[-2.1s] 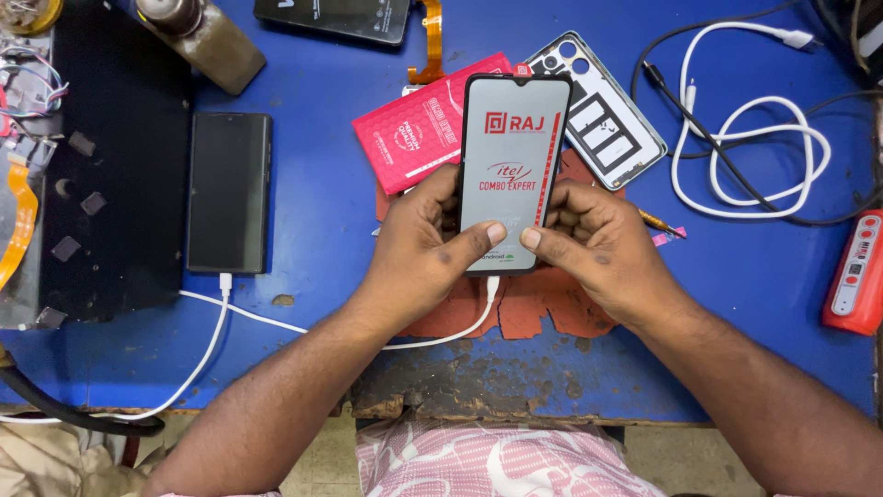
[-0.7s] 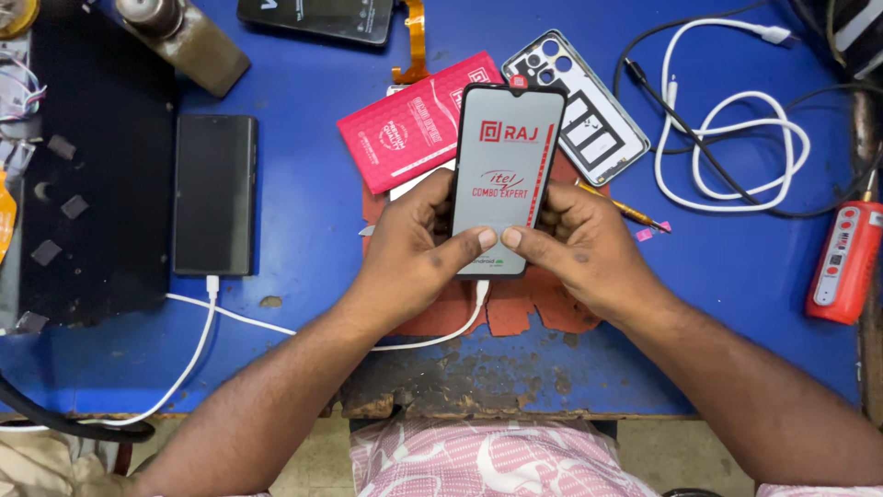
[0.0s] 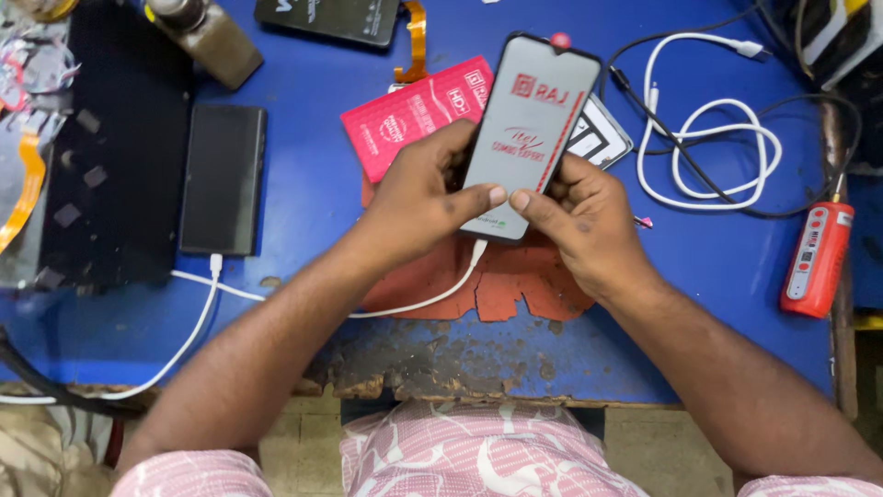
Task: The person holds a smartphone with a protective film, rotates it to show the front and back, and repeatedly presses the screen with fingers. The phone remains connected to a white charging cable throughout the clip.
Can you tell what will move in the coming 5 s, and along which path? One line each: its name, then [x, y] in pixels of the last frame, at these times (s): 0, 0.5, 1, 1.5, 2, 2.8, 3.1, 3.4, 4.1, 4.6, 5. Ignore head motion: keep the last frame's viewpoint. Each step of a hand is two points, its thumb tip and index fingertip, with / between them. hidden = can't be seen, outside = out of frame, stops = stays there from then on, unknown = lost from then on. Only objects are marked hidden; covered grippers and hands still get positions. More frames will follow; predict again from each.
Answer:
smartphone with printed protective film: [527, 138] [515, 163] [517, 157] [520, 154] [516, 158] stops
white charging cable: [386, 312] [395, 320] [405, 317] stops
left hand: [502, 192]/[509, 147] [495, 216]/[498, 175] [497, 212]/[495, 170] [494, 211]/[496, 167] [491, 209]/[494, 180] stops
right hand: [520, 195]/[513, 167] [515, 224]/[505, 184] [514, 233]/[518, 174] [520, 231]/[522, 175] [517, 230]/[518, 177] stops

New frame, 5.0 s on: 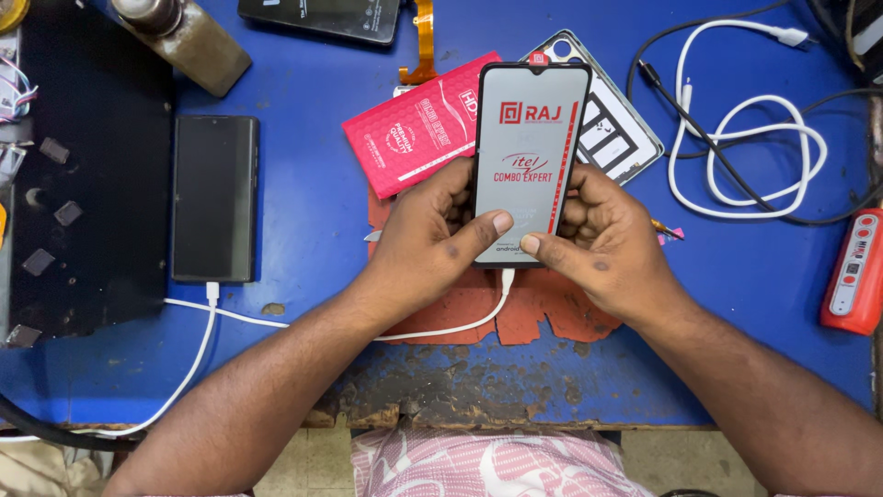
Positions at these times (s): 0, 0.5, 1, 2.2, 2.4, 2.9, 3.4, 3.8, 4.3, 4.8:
smartphone with printed protective film: [527, 164] [528, 164] [528, 165] [528, 165] [529, 166] [529, 166] [543, 157] [540, 136] [487, 164] [485, 168]
white charging cable: [417, 334] [417, 334] [417, 334] [417, 334] [417, 334] [417, 334] [423, 330] [325, 327] [405, 340] [407, 340]
left hand: [505, 218]/[507, 178] [504, 219]/[506, 180] [504, 218]/[506, 181] [505, 218]/[508, 177] [506, 218]/[508, 178] [504, 220]/[507, 180] [504, 215]/[473, 131] [531, 252]/[502, 146] [495, 212]/[495, 159] [495, 207]/[496, 164]
right hand: [533, 240]/[534, 187] [533, 240]/[534, 187] [533, 241]/[534, 188] [532, 242]/[533, 186] [536, 235]/[533, 185] [533, 234]/[533, 188] [541, 230]/[544, 183] [548, 244]/[544, 175] [517, 272]/[510, 249] [541, 233]/[539, 213]

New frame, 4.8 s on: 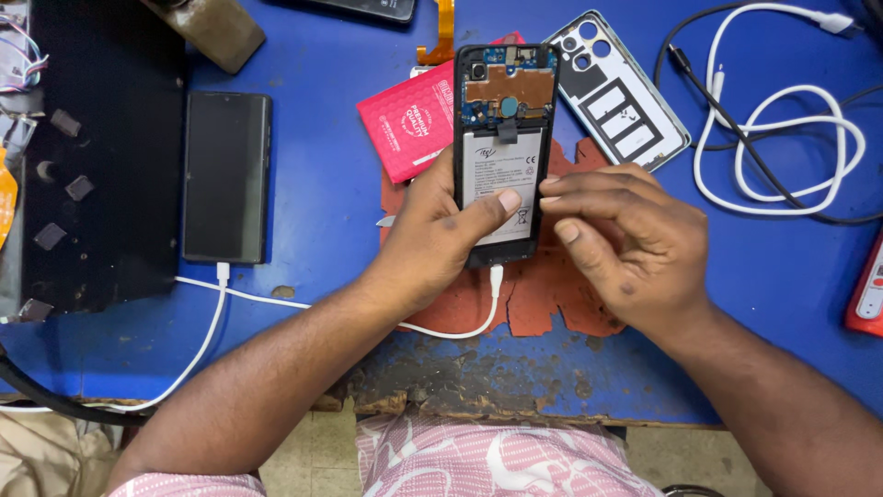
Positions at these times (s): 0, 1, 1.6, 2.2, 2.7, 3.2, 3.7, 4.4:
smartphone with printed protective film: [502, 155] [565, 150] [557, 157] [559, 154] [574, 143] [574, 140] stops
left hand: [511, 196]/[513, 151] [507, 201]/[494, 92] [516, 195]/[515, 167] [516, 195]/[518, 168] [524, 208]/[523, 178] [524, 221]/[524, 170] stops
right hand: [558, 223]/[557, 203] [553, 233]/[545, 168] [550, 236]/[545, 172] [543, 232]/[538, 180] [547, 222]/[546, 181] [550, 220]/[548, 173] [549, 223]/[546, 178] [550, 223]/[544, 184]

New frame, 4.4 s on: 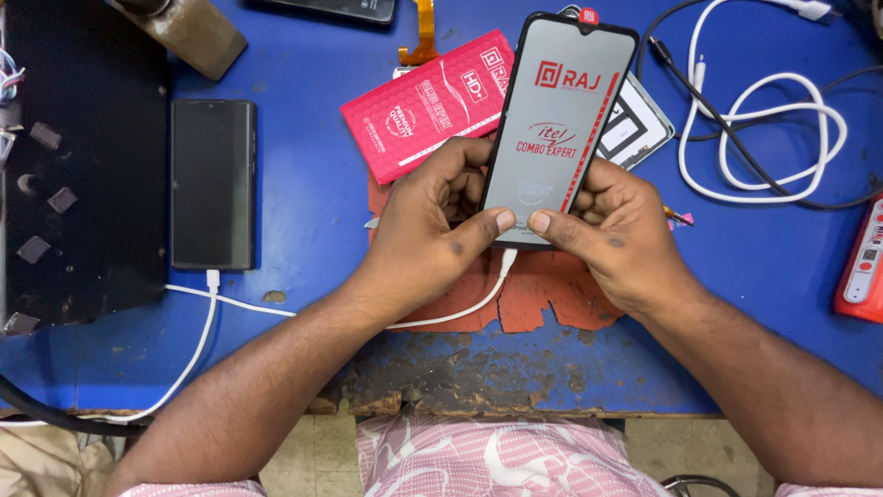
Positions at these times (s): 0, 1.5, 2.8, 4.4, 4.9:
smartphone with printed protective film: [557, 131] [541, 155] stops
left hand: [509, 215]/[506, 165] [508, 200]/[495, 191] stops

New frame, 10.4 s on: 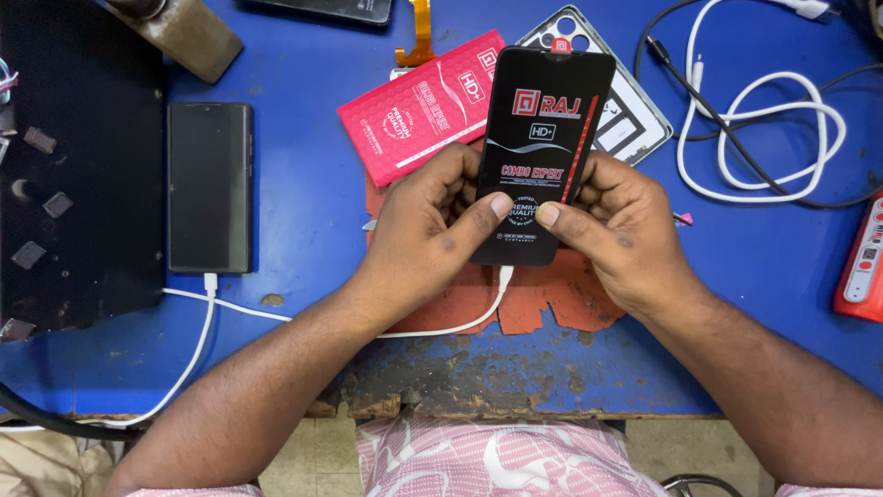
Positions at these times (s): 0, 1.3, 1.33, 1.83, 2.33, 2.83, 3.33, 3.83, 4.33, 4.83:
smartphone with printed protective film: [538, 156] [534, 159] [534, 159] [533, 159] [535, 160] [534, 160] [525, 161] [507, 178] [516, 186] [516, 188]
white charging cable: [415, 333] [415, 333] [415, 333] [415, 333] [415, 333] [415, 333] [414, 338] [412, 349] [410, 357] [408, 358]
left hand: [506, 201]/[502, 182] [514, 218]/[508, 166] [515, 222]/[510, 165] [514, 220]/[511, 164] [516, 222]/[511, 164] [513, 221]/[512, 161] [506, 220]/[489, 125] [521, 251]/[491, 114] [530, 259]/[500, 118] [527, 258]/[501, 120]
right hand: [545, 212]/[540, 181] [543, 215]/[538, 184] [543, 215]/[538, 184] [543, 215]/[537, 184] [544, 215]/[536, 183] [544, 215]/[536, 183] [537, 216]/[536, 188] [544, 222]/[529, 209] [556, 209]/[547, 205] [558, 212]/[548, 210]

